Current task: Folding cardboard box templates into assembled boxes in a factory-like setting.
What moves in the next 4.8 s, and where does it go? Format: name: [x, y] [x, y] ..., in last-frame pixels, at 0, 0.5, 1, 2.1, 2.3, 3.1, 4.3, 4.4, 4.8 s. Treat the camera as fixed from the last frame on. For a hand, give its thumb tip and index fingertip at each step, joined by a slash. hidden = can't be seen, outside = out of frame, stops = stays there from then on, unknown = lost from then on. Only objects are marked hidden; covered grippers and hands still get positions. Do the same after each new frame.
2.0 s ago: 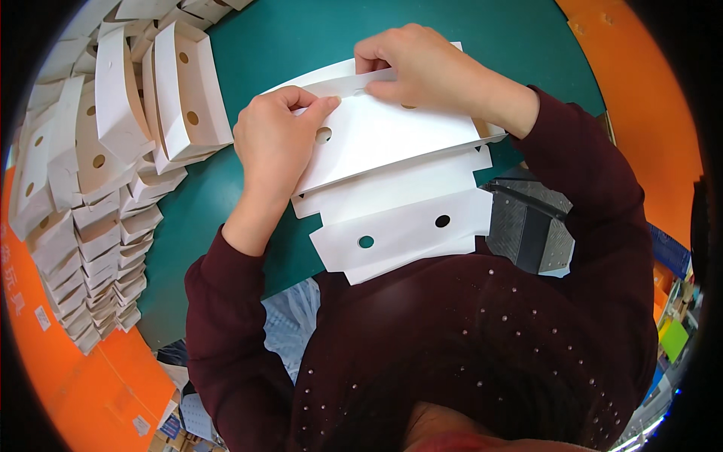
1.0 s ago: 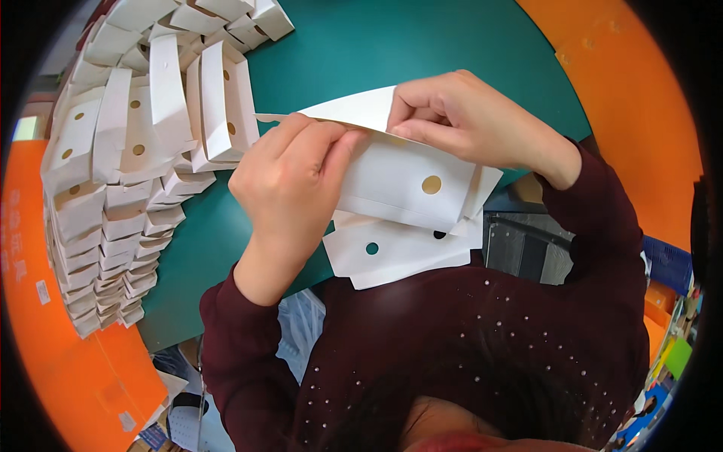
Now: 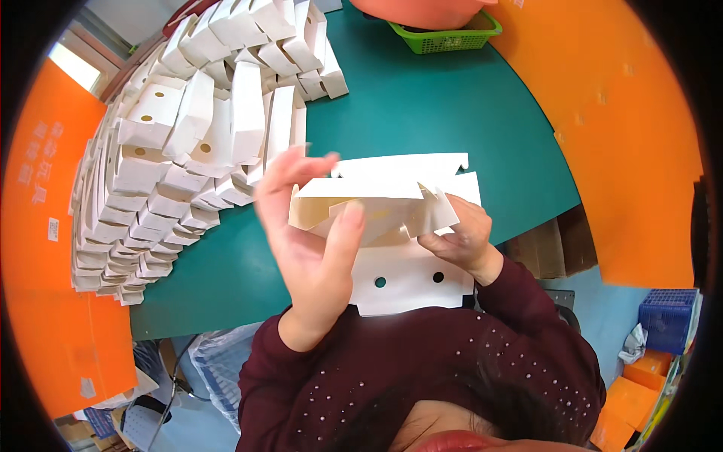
white cardboard box template: [373, 212] [372, 206] [375, 187] [362, 203] [363, 203] [361, 201] [353, 200] stops
left hand: [344, 200]/[307, 162] [349, 187]/[334, 194] [349, 180]/[339, 153] [361, 215]/[341, 197] [362, 214]/[341, 197] [365, 206]/[343, 194] [352, 241]/[342, 224] stops
right hand: [419, 213]/[420, 210] [415, 213]/[419, 215] [383, 222]/[402, 191] [396, 223]/[386, 209] [396, 230]/[386, 211] [396, 215]/[388, 208] [372, 203]/[348, 188] [375, 202]/[348, 189] [375, 198]/[351, 183]

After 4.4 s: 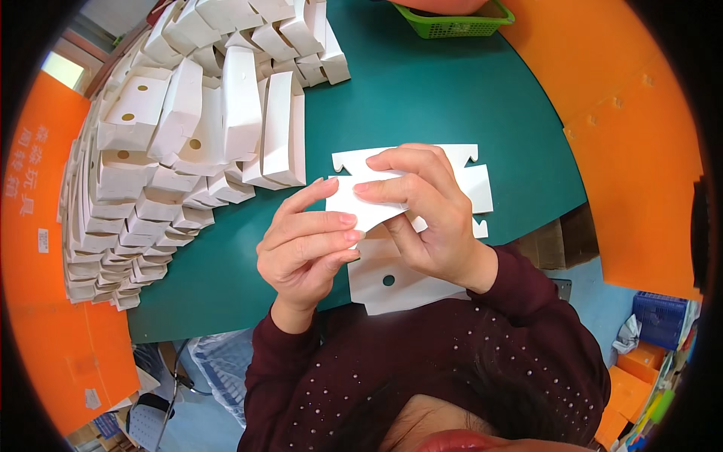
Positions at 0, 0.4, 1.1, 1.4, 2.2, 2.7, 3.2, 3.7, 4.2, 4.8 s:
white cardboard box template: [367, 206] [368, 204] [369, 198] [362, 190] [363, 195] [408, 204] [410, 273] [397, 265] [366, 242] [395, 261]
left hand: [365, 251]/[355, 233] [369, 247]/[357, 232] [365, 218]/[362, 195] [353, 210]/[290, 158] [359, 205]/[335, 146] [362, 197]/[366, 182] [386, 245]/[390, 231] [323, 240]/[325, 209] [306, 249]/[292, 185] [379, 268]/[370, 271]
right hand: [389, 206]/[362, 194] [389, 201]/[365, 189] [378, 215]/[357, 170] [380, 194]/[358, 149] [378, 207]/[351, 174] [463, 152]/[449, 128] [417, 233]/[417, 220] [424, 231]/[423, 228] [423, 236]/[428, 236] [436, 264]/[430, 247]

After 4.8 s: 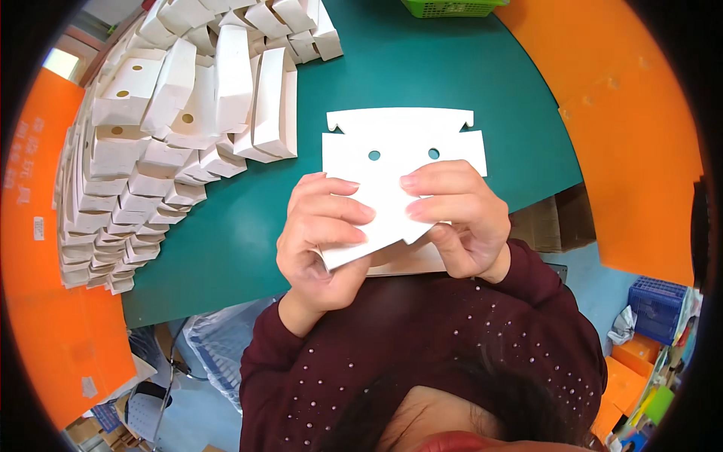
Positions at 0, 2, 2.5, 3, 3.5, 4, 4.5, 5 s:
left hand: [367, 235]/[357, 234] [373, 254]/[367, 242] [379, 234]/[366, 223] [376, 240]/[361, 231] [375, 235]/[355, 225] [368, 234]/[342, 206] [362, 221]/[351, 218] [357, 222]/[348, 224]
right hand: [424, 226]/[418, 209] [407, 207]/[378, 192] [398, 204]/[366, 183] [377, 228]/[362, 190] [375, 227]/[358, 185] [381, 220]/[386, 207] [381, 221]/[397, 208] [389, 219]/[391, 207]

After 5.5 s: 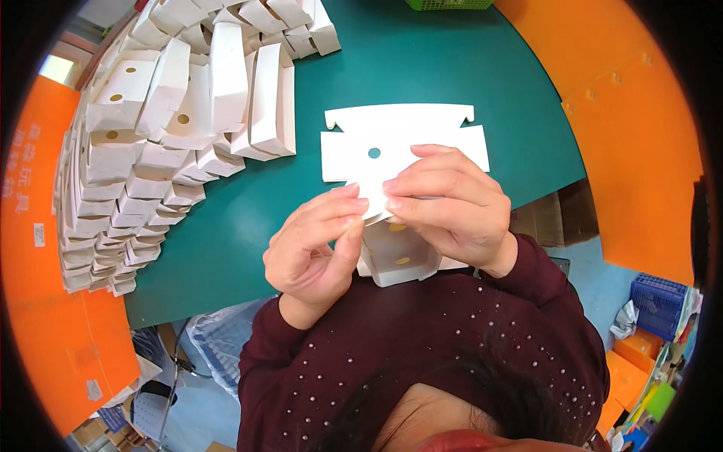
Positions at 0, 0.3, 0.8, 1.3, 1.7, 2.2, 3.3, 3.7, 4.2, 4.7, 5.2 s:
white cardboard box template: [392, 229] [395, 230] [392, 229] [392, 230] [392, 232] [397, 232] [400, 233] [401, 237] [396, 239] stops
left hand: [368, 220]/[358, 222] [373, 222]/[363, 222] [359, 222]/[347, 223] [362, 226]/[351, 226] [358, 225]/[349, 226] [372, 227]/[364, 228] [394, 255]/[378, 194] [397, 252]/[369, 217] [368, 250]/[371, 224] [361, 240]/[369, 228] [364, 239]/[373, 227]
right hand: [396, 214]/[396, 205] [393, 217]/[399, 206] [400, 211]/[400, 208] [397, 220]/[402, 214] [404, 224]/[400, 217] [411, 222]/[404, 214] [411, 228]/[418, 211] [412, 229]/[416, 221] [416, 229]/[415, 227] [415, 225]/[408, 222] [414, 231]/[403, 225]

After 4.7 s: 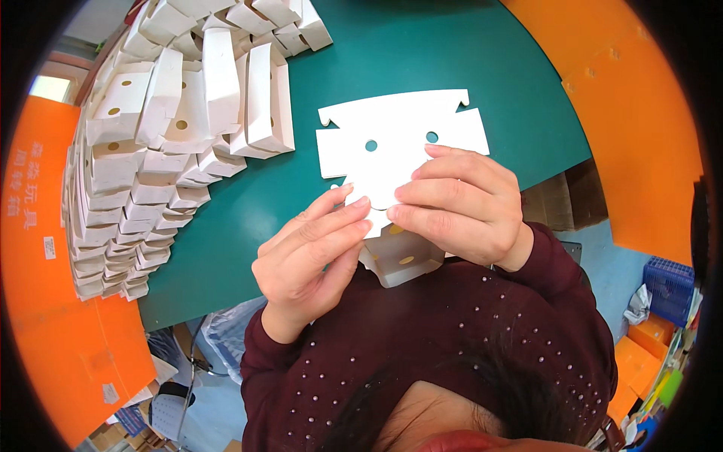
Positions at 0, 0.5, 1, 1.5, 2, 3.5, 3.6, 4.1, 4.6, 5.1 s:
white cardboard box template: [393, 228] [393, 231] [395, 230] [407, 207] [407, 204] [402, 202] [402, 202] [401, 203] [403, 199] [412, 186]
left hand: [357, 231]/[362, 218] [359, 229]/[366, 216] [371, 227]/[372, 207] [387, 167]/[377, 128] [377, 138]/[385, 131] [383, 127]/[378, 126] [382, 125]/[377, 125] [373, 124]/[375, 129] [368, 135]/[380, 128] [439, 192]/[390, 121]
right hand: [410, 212]/[401, 210] [409, 218]/[396, 213] [414, 218]/[405, 213] [386, 139]/[394, 133] [399, 125]/[398, 128] [402, 132]/[403, 129] [400, 131]/[401, 129] [387, 129]/[390, 126] [390, 124]/[395, 121] [401, 111]/[401, 102]

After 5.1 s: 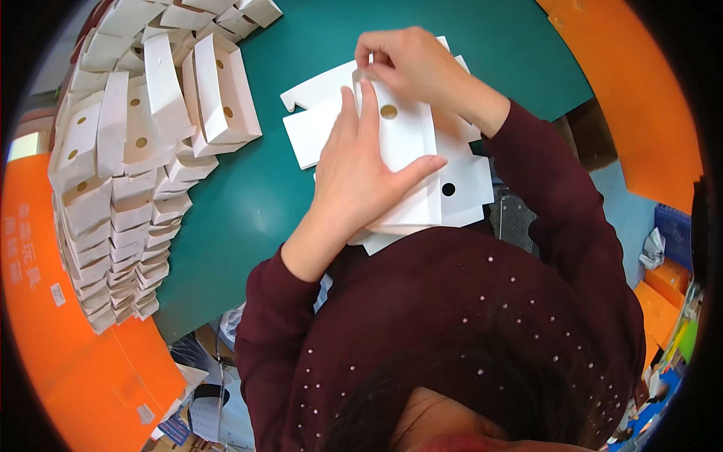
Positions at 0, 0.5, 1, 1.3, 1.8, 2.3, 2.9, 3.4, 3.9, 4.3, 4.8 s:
white cardboard box template: [395, 149] [383, 129] [368, 209] [349, 246] [333, 287] [297, 241] [283, 212] [298, 223] [301, 219] [306, 206] [310, 200]
left hand: [426, 152]/[356, 81] [351, 98]/[315, 64] [419, 247]/[309, 153] [390, 229]/[285, 247] [363, 255]/[267, 275] [347, 235]/[290, 186] [318, 237]/[274, 172] [335, 252]/[271, 191] [334, 242]/[288, 205] [329, 226]/[337, 206] [326, 222]/[331, 204]
right hand: [368, 69]/[366, 58] [408, 92]/[404, 71] [335, 154]/[312, 139] [374, 234]/[382, 224] [374, 283]/[381, 266] [361, 257]/[355, 261] [316, 184]/[314, 160] [323, 175]/[337, 160] [309, 171]/[326, 155] [303, 159]/[319, 148] [303, 165]/[319, 151]

